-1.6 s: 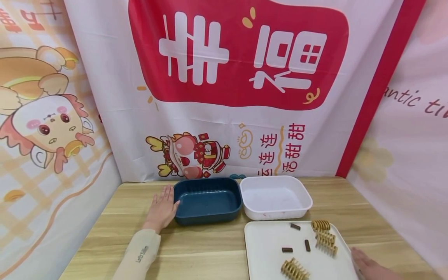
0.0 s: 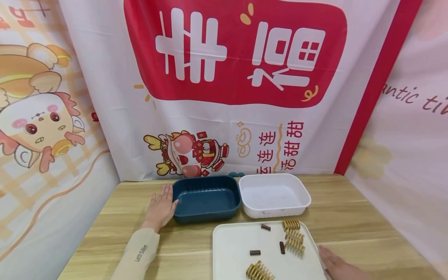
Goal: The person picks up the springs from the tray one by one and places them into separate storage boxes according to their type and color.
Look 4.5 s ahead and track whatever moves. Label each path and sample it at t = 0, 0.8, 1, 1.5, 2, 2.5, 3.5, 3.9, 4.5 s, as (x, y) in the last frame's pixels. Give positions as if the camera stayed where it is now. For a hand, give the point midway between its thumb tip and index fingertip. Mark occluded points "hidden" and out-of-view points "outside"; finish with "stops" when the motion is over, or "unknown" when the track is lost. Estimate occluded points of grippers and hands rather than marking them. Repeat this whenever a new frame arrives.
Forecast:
white tray: (267, 254) (252, 256) (249, 256) (248, 257) (243, 247) stops
large gold spring: (295, 249) (295, 249) (295, 249) (295, 249) (295, 249) (295, 249) (272, 250) (272, 249) (269, 249)
right hand: (314, 258) (301, 260) (298, 258) (301, 263) (299, 259) (281, 242) (272, 251) (272, 250) (272, 247)

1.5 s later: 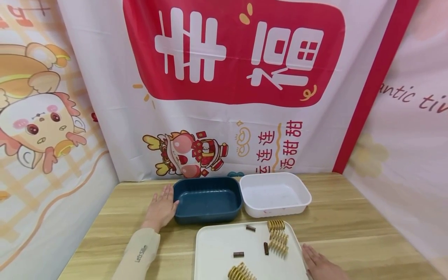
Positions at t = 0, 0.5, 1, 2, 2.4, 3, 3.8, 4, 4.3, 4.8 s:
white tray: (249, 255) (243, 244) stops
large gold spring: (278, 250) (278, 250) (278, 250) (273, 249) (272, 249) (271, 249) (267, 240) (263, 234) (260, 226) (259, 211)
right hand: (301, 261) (298, 257) (280, 240) (272, 249) (272, 248) (272, 245) (264, 243) (260, 237) (255, 229) (254, 210)

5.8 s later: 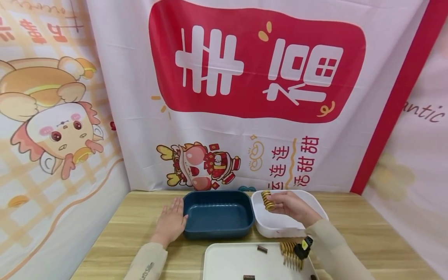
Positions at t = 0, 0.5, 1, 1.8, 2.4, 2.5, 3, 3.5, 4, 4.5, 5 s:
large gold spring: (268, 201) (265, 199) (267, 205) (264, 216) stops
right hand: (263, 198) (260, 196) (262, 203) (259, 213) (257, 212) (258, 211) (260, 209) (253, 205) (246, 216) (240, 240) (243, 275)

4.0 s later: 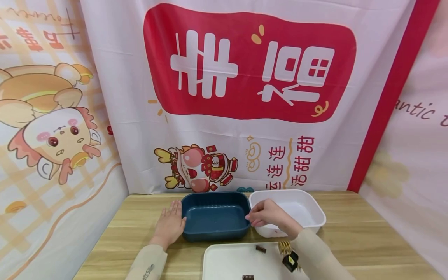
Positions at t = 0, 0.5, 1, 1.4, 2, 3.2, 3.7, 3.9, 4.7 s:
right hand: (243, 216) (238, 240) (241, 274) outside outside outside outside outside outside

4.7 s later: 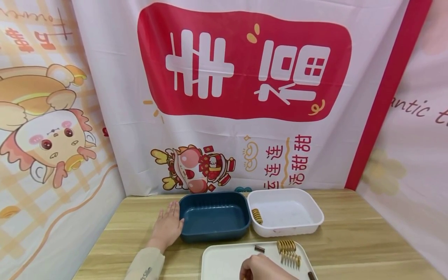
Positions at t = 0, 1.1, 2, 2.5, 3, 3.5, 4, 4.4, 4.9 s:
large gold spring: hidden (239, 275) (248, 263) (253, 254) (256, 241) (256, 234) (256, 226) (257, 221) (259, 210)
right hand: outside (234, 271) (238, 253) (242, 243) (247, 232) (247, 226) (249, 219) (251, 213) (255, 204)

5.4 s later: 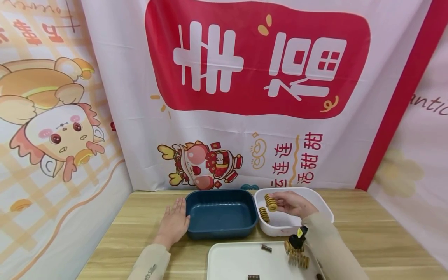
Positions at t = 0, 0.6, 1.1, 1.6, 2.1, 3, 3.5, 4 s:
large gold spring: (271, 203) (273, 211) (274, 216) stops
right hand: (266, 196) (267, 204) (269, 209) (268, 210) (268, 209) (261, 206) (247, 209) (231, 240)

